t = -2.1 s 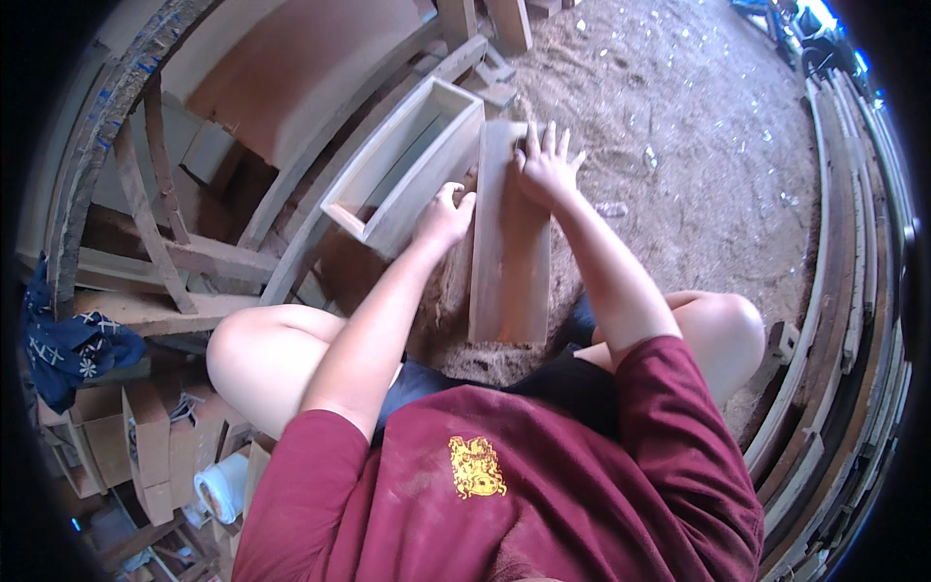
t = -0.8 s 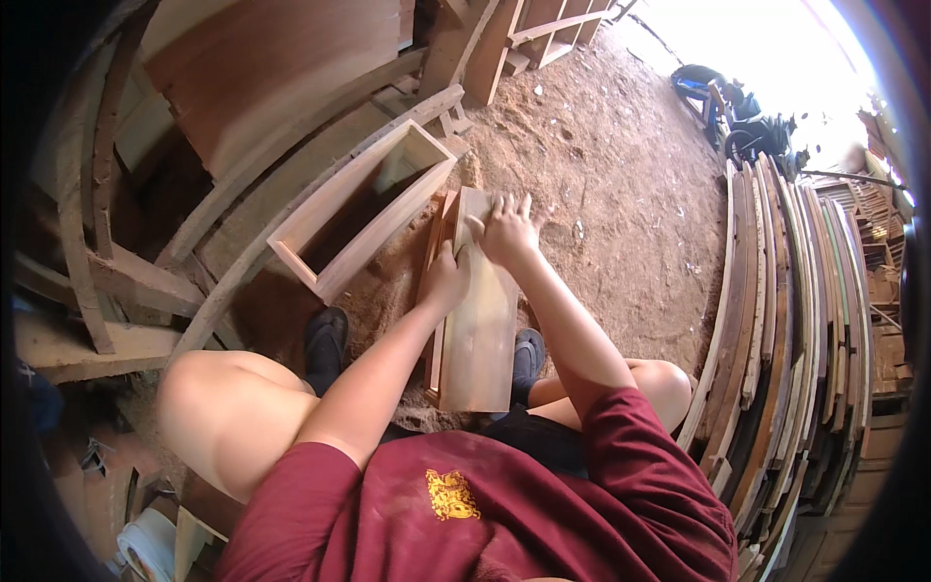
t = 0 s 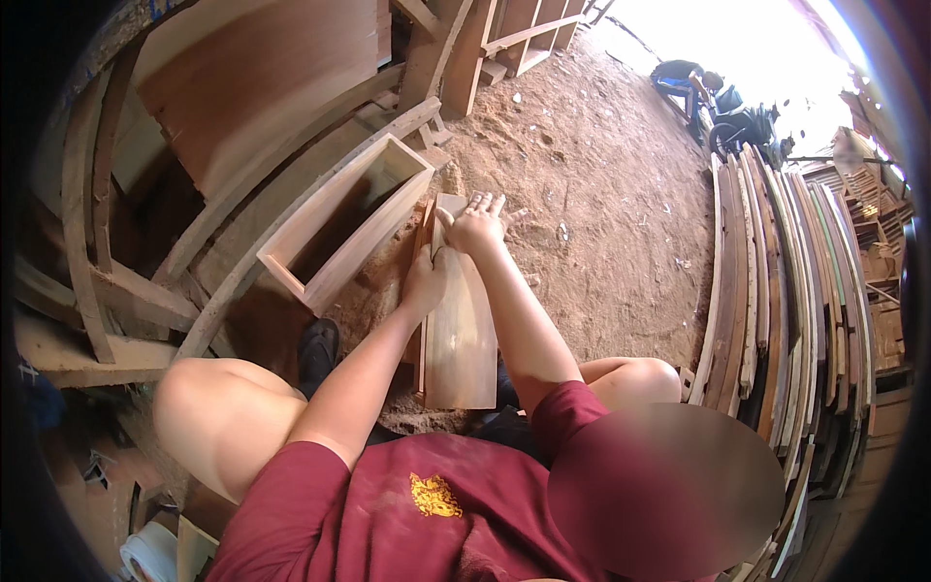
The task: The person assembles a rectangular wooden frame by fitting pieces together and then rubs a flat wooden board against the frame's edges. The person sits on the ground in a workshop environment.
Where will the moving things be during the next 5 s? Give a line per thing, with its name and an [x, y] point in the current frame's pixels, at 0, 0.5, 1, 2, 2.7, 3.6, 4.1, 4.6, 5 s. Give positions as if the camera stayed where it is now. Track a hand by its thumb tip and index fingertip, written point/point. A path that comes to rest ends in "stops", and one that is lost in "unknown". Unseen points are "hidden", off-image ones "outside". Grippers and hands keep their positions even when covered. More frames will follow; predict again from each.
small piece of sandpaper: [477, 201] [474, 211] [472, 224] [475, 207] [469, 211] [473, 219] [467, 217] [469, 214] [468, 223]
right hand: [440, 208]/[481, 192] [438, 224]/[468, 220] [439, 243]/[470, 231] [446, 229]/[478, 194] [457, 238]/[469, 208] [473, 244]/[479, 215] [457, 243]/[470, 212] [449, 237]/[472, 210] [449, 248]/[471, 216]

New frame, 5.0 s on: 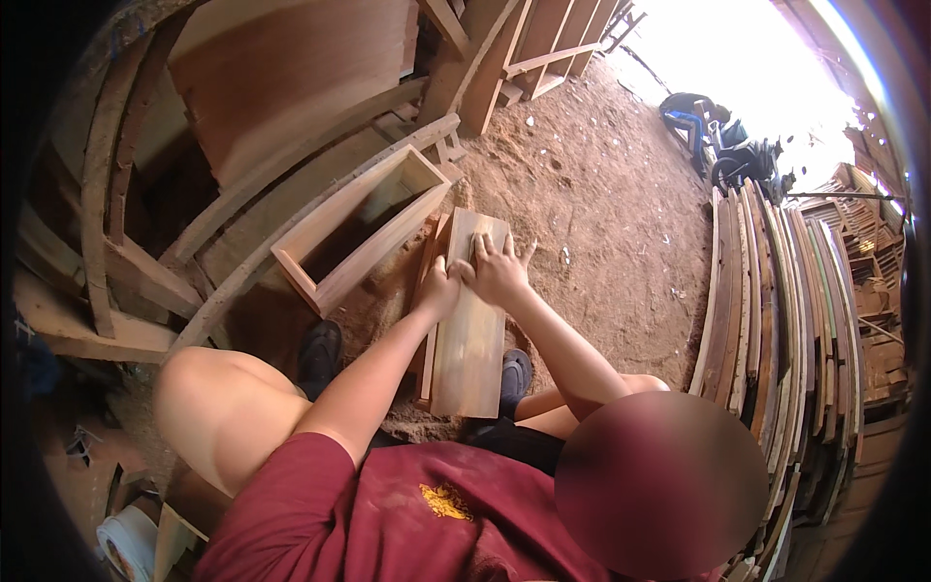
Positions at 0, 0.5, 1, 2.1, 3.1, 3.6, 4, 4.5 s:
small piece of sandpaper: [480, 239] [478, 242] [480, 230] [490, 222] [488, 222] [487, 222] [483, 224] [481, 217]
right hand: [460, 262]/[483, 233] [462, 269]/[478, 235] [470, 256]/[480, 224] [471, 231]/[496, 210] [467, 250]/[487, 214] [466, 247]/[486, 214] [463, 253]/[481, 219] [459, 239]/[482, 209]

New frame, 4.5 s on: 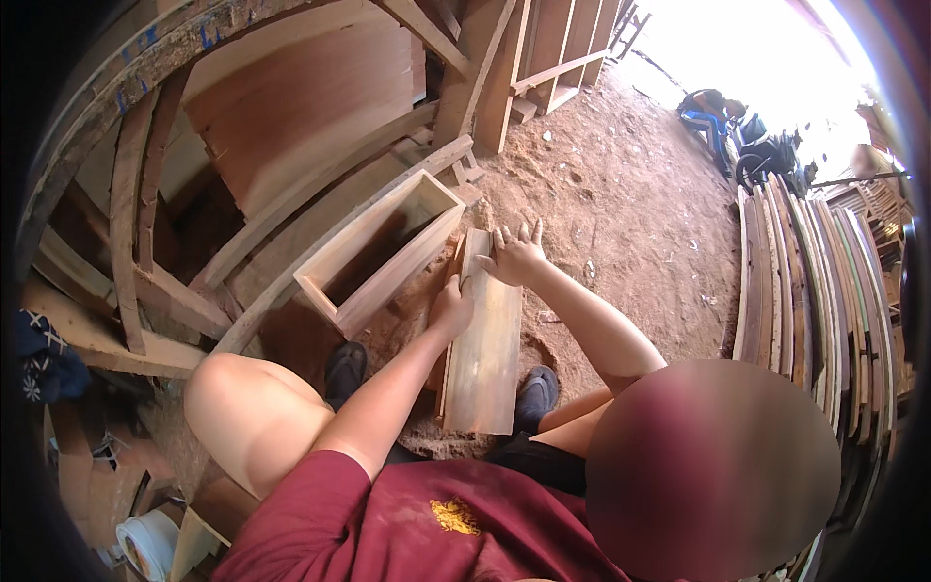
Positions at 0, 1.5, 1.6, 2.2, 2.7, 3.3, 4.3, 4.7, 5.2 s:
small piece of sandpaper: [496, 236] [476, 248] [475, 257] [480, 247] [478, 249] [484, 260] [491, 272] [497, 255] [464, 299]
left hand: [470, 279]/[453, 274] [491, 450]/[509, 396] [491, 450]/[508, 397] [487, 441]/[507, 393] [488, 441]/[511, 401] stops
right hand: [475, 259]/[498, 228] [484, 308]/[467, 263] [485, 314]/[466, 270] [478, 292]/[471, 247] [475, 303]/[463, 256] [496, 307]/[482, 264] [497, 319]/[481, 274] [492, 307]/[484, 260] [494, 341]/[467, 291]

